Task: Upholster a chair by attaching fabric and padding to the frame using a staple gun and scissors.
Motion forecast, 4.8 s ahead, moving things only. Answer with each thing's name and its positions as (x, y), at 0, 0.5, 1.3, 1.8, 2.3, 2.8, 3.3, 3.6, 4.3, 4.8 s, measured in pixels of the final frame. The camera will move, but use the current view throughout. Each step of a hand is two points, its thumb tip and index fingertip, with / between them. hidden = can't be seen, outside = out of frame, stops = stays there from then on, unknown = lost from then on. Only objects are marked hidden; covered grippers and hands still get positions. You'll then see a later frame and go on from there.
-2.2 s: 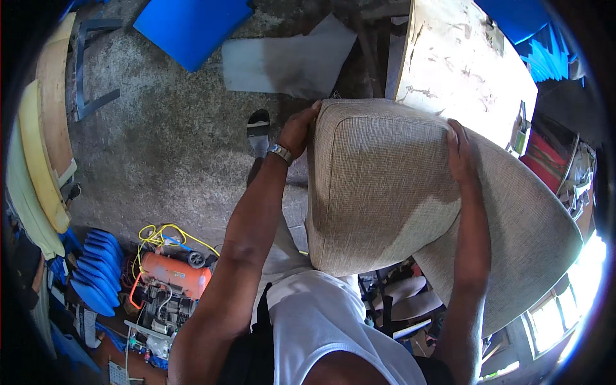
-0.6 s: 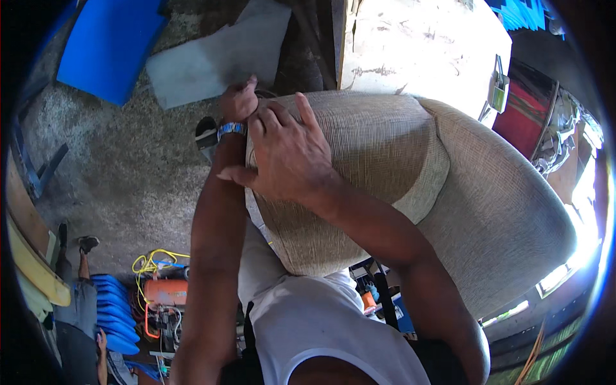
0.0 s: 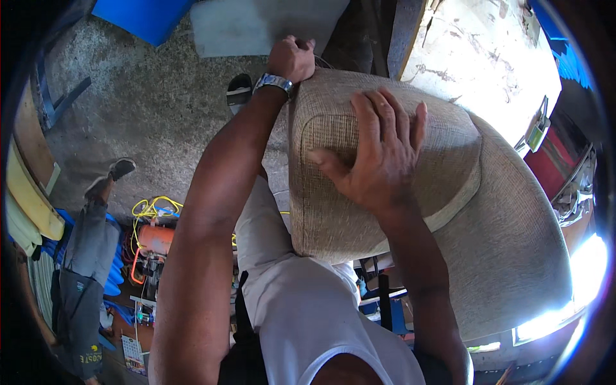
beige upholstered chair: (424, 188) (438, 206) (459, 155) (459, 161) (454, 224) (449, 238) (434, 245) (433, 242) (452, 221) (476, 146)
left hand: (312, 40)/(298, 47) (314, 31)/(300, 45) (452, 153)/(459, 150) (369, 214)/(395, 211) (400, 241)/(422, 228) (403, 235)/(425, 228) (354, 255)/(379, 247) (353, 257)/(377, 249) (430, 229)/(431, 223) (370, 274)/(371, 274)
right hand: (323, 156)/(368, 98) (399, 199)/(429, 188) (269, 224)/(261, 215) (275, 220)/(272, 201) (313, 240)/(317, 219) (353, 216)/(357, 208) (357, 199)/(353, 188) (353, 201)/(348, 191) (348, 192)/(341, 184) (338, 196)/(333, 188)

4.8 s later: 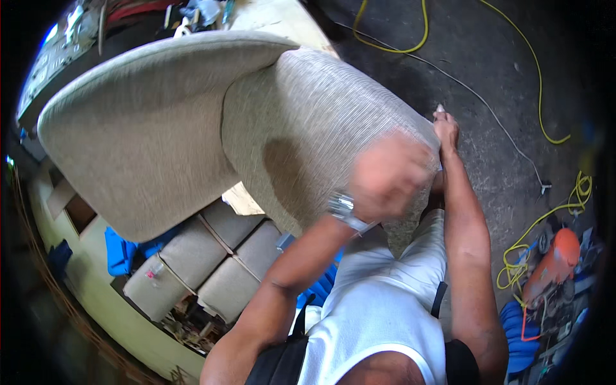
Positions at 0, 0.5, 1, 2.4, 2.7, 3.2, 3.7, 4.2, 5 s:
beige upholstered chair: (241, 130) (268, 152) (252, 127) (262, 118) (257, 131) (260, 135) (261, 135) (259, 130) (294, 162)
left hand: (417, 177)/(421, 171) (387, 145)/(348, 115) (412, 192)/(400, 168) (352, 140)/(329, 120) (279, 116)/(268, 102) (288, 182)/(260, 187) (264, 210)/(262, 196) (281, 176)/(258, 172) (292, 204)/(271, 201)
right hand: (438, 109)/(435, 113) (462, 97)/(455, 103) (324, 173)/(313, 153) (276, 113)/(261, 79) (302, 106)/(286, 64) (293, 111)/(278, 84) (273, 201)/(258, 187) (320, 234)/(320, 224) (335, 228)/(315, 212)

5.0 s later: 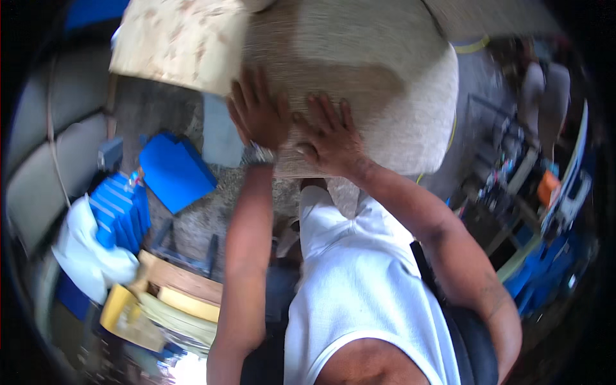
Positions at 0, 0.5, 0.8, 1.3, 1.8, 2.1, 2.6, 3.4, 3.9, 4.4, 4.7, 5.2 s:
beige upholstered chair: (351, 67) (350, 50) (352, 24) (327, 28) outside (329, 5) (354, 13) (318, 52) (302, 69) (292, 86) (264, 96) (282, 104)
left hand: (280, 92)/(257, 70) (276, 129)/(252, 113) (322, 127)/(286, 121) (357, 180)/(352, 176) (400, 152)/(396, 150) (381, 171)/(379, 158) (369, 179)/(370, 161) (483, 146)/(463, 134) (459, 155)/(430, 149) (403, 288)/(377, 269) (386, 360)/(354, 328) (408, 334)/(377, 345)
right hand: (302, 150)/(295, 119) (350, 150)/(335, 128) (367, 166)/(341, 150) (395, 92)/(395, 84) (424, 126)/(417, 125) (468, 64)/(470, 64) outside unknown

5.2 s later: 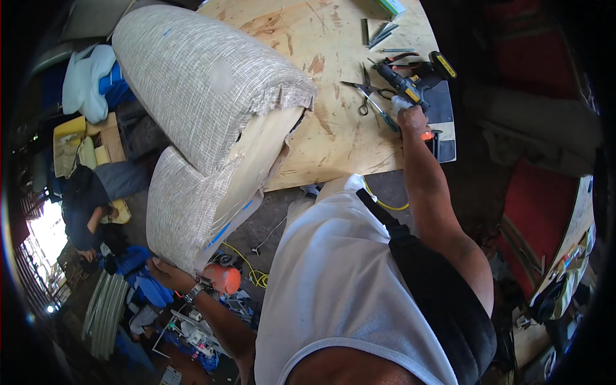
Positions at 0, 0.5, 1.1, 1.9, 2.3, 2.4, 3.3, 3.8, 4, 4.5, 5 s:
beige upholstered chair: (212, 135) (210, 134) (210, 134) (210, 134) (210, 134) (210, 134) (202, 139) (207, 122) (212, 119) (209, 132) (213, 141)
small white padding piece: (399, 103) (332, 179) (257, 245) (244, 255) (243, 253) (246, 256) (259, 243) (202, 264) (197, 246) (201, 248) (201, 251)
long screwdriver: (381, 113) (381, 113) (382, 90) (249, 247) (236, 250) (228, 249) (266, 250) (198, 278) (168, 259) (218, 276) (205, 277)
left hand: (152, 261)/(146, 259) (333, 196)/(327, 172) (259, 255)/(246, 247) (242, 265)/(235, 263) (246, 265)/(237, 263) (248, 266)/(240, 266) (203, 259)/(194, 260) (169, 252)/(167, 248) (177, 253)/(172, 248) (185, 251)/(178, 256) (183, 254)/(178, 260)
right hand: (400, 108)/(413, 111) (345, 174)/(340, 161) (382, 103)/(390, 95) (262, 255)/(251, 242) (259, 256)/(240, 243) (258, 260)/(234, 239) (259, 238)/(254, 226) (217, 263)/(203, 267) (189, 243)/(180, 240) (257, 274)/(230, 260) (252, 269)/(225, 267)

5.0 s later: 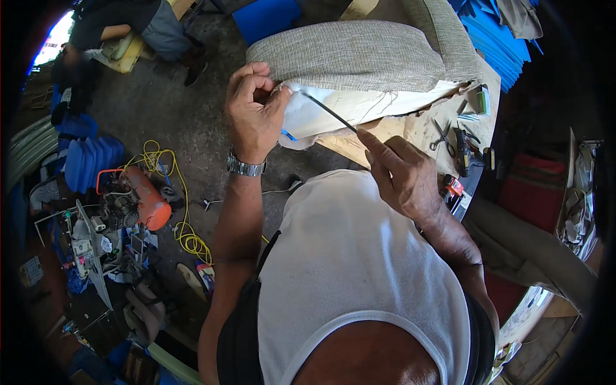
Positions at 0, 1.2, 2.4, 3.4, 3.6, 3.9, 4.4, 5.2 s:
long screwdriver: (337, 117) hidden (328, 124) (321, 117) (332, 119) (353, 130) (330, 113) hidden
left hand: (285, 89)/(273, 87) (302, 111)/(301, 102) (234, 68)/(263, 50) (252, 61)/(286, 49) (252, 66)/(277, 50) (234, 79)/(270, 55) stops
right hand: (376, 159)/(364, 131) (334, 116)/(328, 104) (321, 127)/(320, 114) (319, 118)/(323, 117) (325, 117)/(328, 116) (342, 133)/(337, 106) (347, 142)/(333, 109) (338, 140)/(329, 107)

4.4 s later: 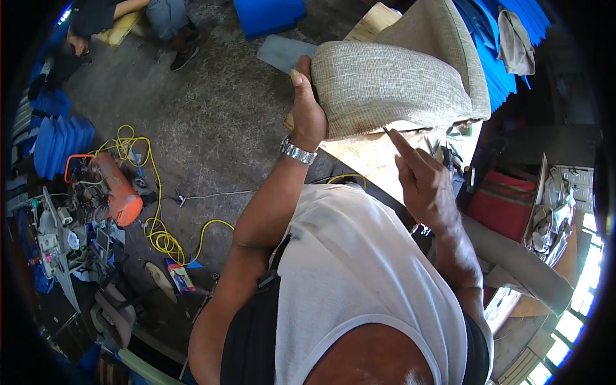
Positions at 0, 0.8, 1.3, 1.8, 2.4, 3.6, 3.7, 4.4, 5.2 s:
beige upholstered chair: (404, 77) (404, 83) (402, 77) (406, 83) (402, 82) (408, 85) (411, 87) (381, 96) (388, 84)
long screwdriver: (388, 132) hidden hidden (387, 129) hidden (403, 192) (403, 187) (422, 146) hidden
left hand: (287, 75)/(309, 57) (285, 71)/(314, 56) (286, 66)/(306, 50) (282, 67)/(312, 47) (311, 74)/(299, 48) (329, 45)/(324, 24) (330, 46)/(326, 26) (281, 45)/(283, 43) (341, 176)/(343, 168)
right hand: (398, 161)/(393, 129) (388, 157)/(385, 125) (391, 157)/(384, 128) (403, 161)/(394, 127) (393, 150)/(381, 120) (399, 206)/(405, 196) (398, 209)/(403, 202) (413, 154)/(418, 156) (343, 122)/(350, 120)

